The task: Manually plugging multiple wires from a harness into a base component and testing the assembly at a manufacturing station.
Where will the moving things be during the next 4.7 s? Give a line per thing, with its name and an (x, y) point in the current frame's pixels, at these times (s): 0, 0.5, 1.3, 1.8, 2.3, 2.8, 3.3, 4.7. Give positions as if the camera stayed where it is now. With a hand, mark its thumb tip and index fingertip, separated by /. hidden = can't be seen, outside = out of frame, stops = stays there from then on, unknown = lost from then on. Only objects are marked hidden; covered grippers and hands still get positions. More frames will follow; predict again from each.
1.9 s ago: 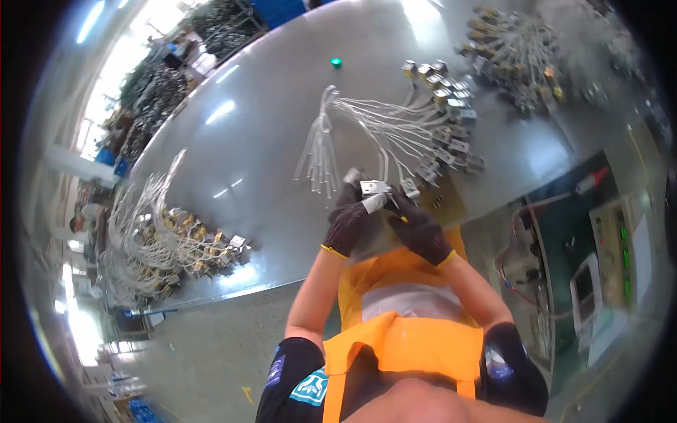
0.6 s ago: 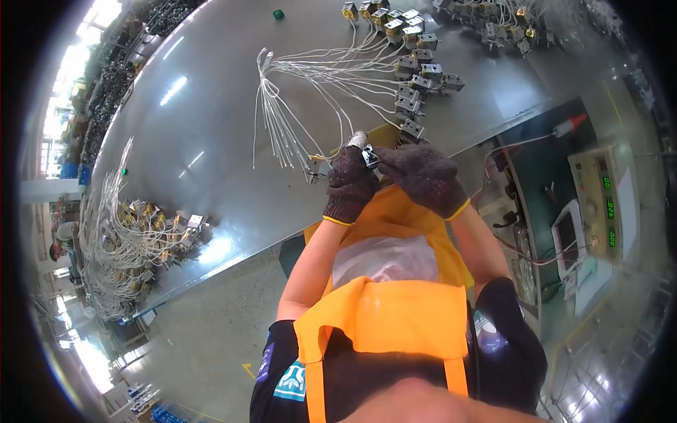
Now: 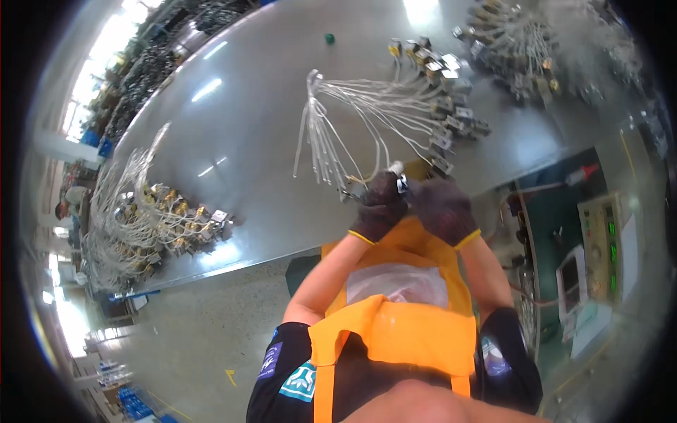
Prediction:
left hand: (406, 198)/(397, 171) (371, 179)/(367, 157) (375, 193)/(369, 174) (388, 206)/(375, 172) (401, 186)/(381, 172) (412, 184)/(388, 167) (408, 191)/(390, 166) (351, 92)/(342, 70)
right hand: (419, 200)/(419, 196) (406, 191)/(407, 169) (386, 170)/(378, 155) (403, 195)/(399, 186) (416, 179)/(411, 165) (430, 199)/(425, 180) (418, 198)/(413, 181) (545, 202)/(555, 197)

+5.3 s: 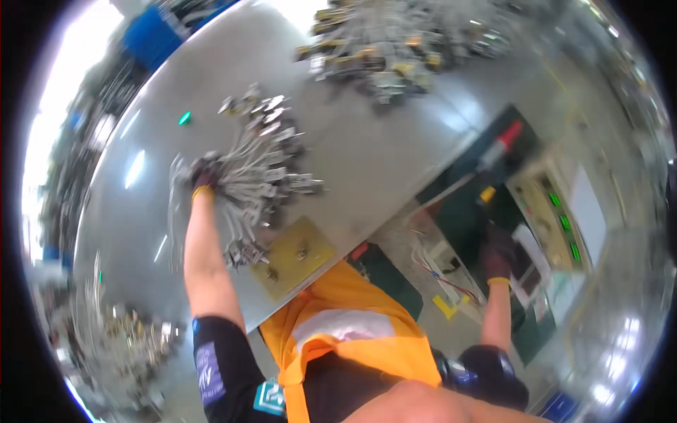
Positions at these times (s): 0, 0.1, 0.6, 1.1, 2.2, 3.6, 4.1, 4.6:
tied bundle of white wires with metal thermostats: (241, 174) (241, 180) (217, 197) (194, 207) (202, 199) (202, 214) (203, 205) (203, 212)
left hand: (219, 163)/(216, 158) (216, 165)/(212, 161) (217, 156)/(219, 145) (279, 220)/(234, 189) (280, 220)/(265, 209) (249, 241)/(239, 220) (277, 239)/(250, 221) (294, 207)/(269, 198)
right hand: (483, 233)/(484, 224) (488, 229)/(487, 223) (471, 189)/(466, 182) (314, 179)/(316, 156) (276, 208)/(290, 188) (272, 254)/(278, 203) (278, 249)/(274, 202) (272, 286)/(270, 266)

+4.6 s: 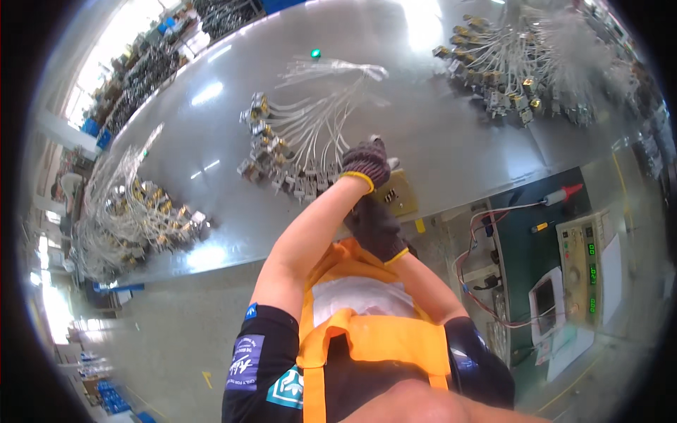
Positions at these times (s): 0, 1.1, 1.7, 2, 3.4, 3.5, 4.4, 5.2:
tied bundle of white wires with metal thermostats: (312, 125) (315, 134) (320, 125) (324, 123) (336, 126) (332, 126) (332, 129) (336, 124)
left hand: (396, 160)/(375, 145) (364, 198)/(358, 172) (365, 198)/(352, 164) (371, 204)/(354, 167) (400, 202)/(384, 178) (400, 201)/(385, 179) (385, 214)/(370, 184) (384, 206)/(375, 177)
right hand: (344, 215)/(351, 198) (400, 231)/(396, 215) (378, 209)/(368, 182) (379, 210)/(366, 188) (410, 232)/(406, 221) (406, 230)/(403, 217) (405, 222)/(397, 215) (420, 224)/(414, 215)

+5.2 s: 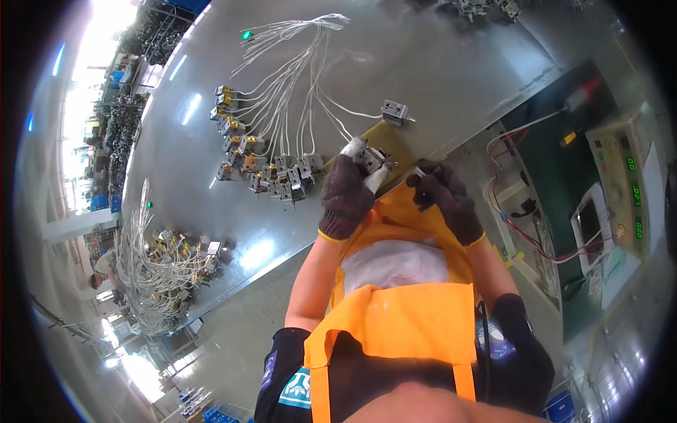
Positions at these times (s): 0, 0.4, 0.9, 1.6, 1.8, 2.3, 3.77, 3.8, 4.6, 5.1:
tied bundle of white wires with metal thermostats: (291, 104) (285, 106) (281, 110) (289, 104) (295, 103) (296, 100) (278, 109) (275, 109) (286, 98) (286, 100)
small cylindrical metal tool: (420, 172) (401, 172) (412, 161) (407, 172) (387, 170) (421, 169) (403, 139) (406, 137) (309, 220) (309, 207)
left hand: (381, 168)/(359, 141) (394, 165)/(378, 145) (398, 159)/(379, 142) (392, 168)/(363, 142) (379, 192)/(360, 161) (387, 165)/(362, 139) (390, 165)/(361, 127) (378, 172)/(349, 130) (307, 181)/(288, 144) (303, 161)/(304, 143)
right hand: (428, 176)/(418, 167) (409, 185)/(401, 174) (414, 170)/(407, 160) (415, 172)/(400, 176) (405, 171)/(394, 166) (432, 173)/(423, 162) (408, 166)/(401, 154) (409, 162)/(402, 150) (320, 220)/(313, 213) (316, 217)/(306, 207)

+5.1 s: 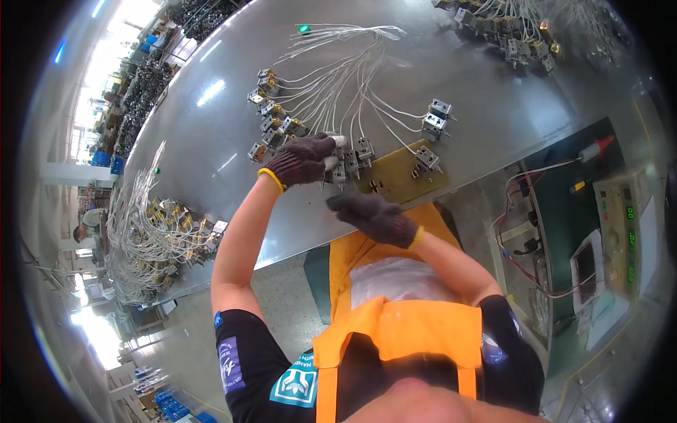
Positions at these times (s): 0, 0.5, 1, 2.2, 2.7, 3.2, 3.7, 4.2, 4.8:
tied bundle of white wires with metal thermostats: (338, 97) (331, 100) (329, 99) (356, 118) (353, 114) (359, 118) (356, 112) (351, 115) (356, 106)
small cylindrical metal tool: (335, 205) (338, 193) hidden hidden hidden (445, 163) (428, 194) (439, 173) (451, 148)
left hand: (341, 159)/(343, 143) (339, 162)/(340, 146) (380, 157)/(363, 126) (424, 183)/(404, 155) (430, 181)/(416, 157) (413, 185)/(397, 159) (427, 181)/(410, 156) (429, 182)/(419, 158) (410, 185)/(403, 156)
right hand: (341, 216)/(333, 204) (345, 200)/(339, 191) (377, 198)/(367, 191) (435, 199)/(429, 191) (434, 191)/(428, 183) (454, 173)/(448, 169) (436, 200)/(428, 194) (439, 190)/(436, 187) (459, 157)/(448, 152)

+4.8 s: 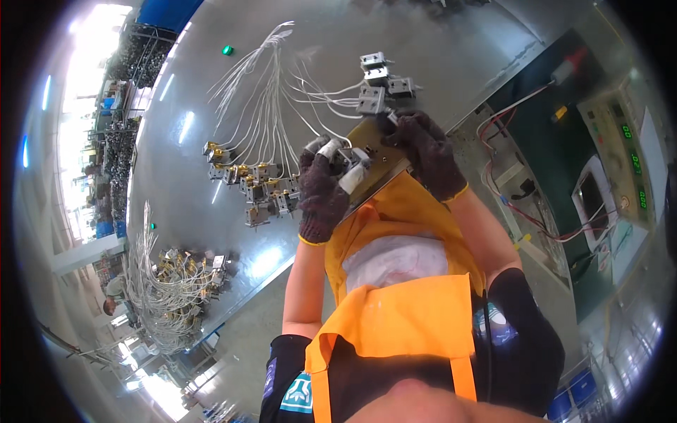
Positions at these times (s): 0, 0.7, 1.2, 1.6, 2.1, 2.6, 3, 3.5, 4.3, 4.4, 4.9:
tied bundle of white wires with metal thermostats: (277, 116) (275, 117) (279, 114) (286, 115) (288, 121) (286, 118) (293, 113) (291, 115) (282, 128) stops
small cylindrical metal tool: (394, 118) (387, 142) (382, 159) (407, 133) hidden hidden hidden hidden (368, 196) (359, 189) (349, 194)
left hand: (363, 172)/(346, 145) (379, 155)/(360, 140) (364, 160)/(334, 128) (365, 163)/(348, 136) (375, 159)/(358, 138) (384, 139)/(364, 129) (382, 132)/(362, 129) (386, 142)/(372, 122) (337, 215)/(308, 175) (342, 210)/(311, 173) (332, 227)/(320, 194)
right hand: (406, 125)/(393, 124) (392, 169)/(381, 160) (394, 168)/(389, 159) (421, 139)/(411, 132) (386, 180)/(382, 165) (391, 165)/(385, 148) (395, 165)/(390, 151) (386, 172)/(382, 165) (377, 193)/(365, 191) (370, 189)/(359, 185) (358, 196)/(349, 189)

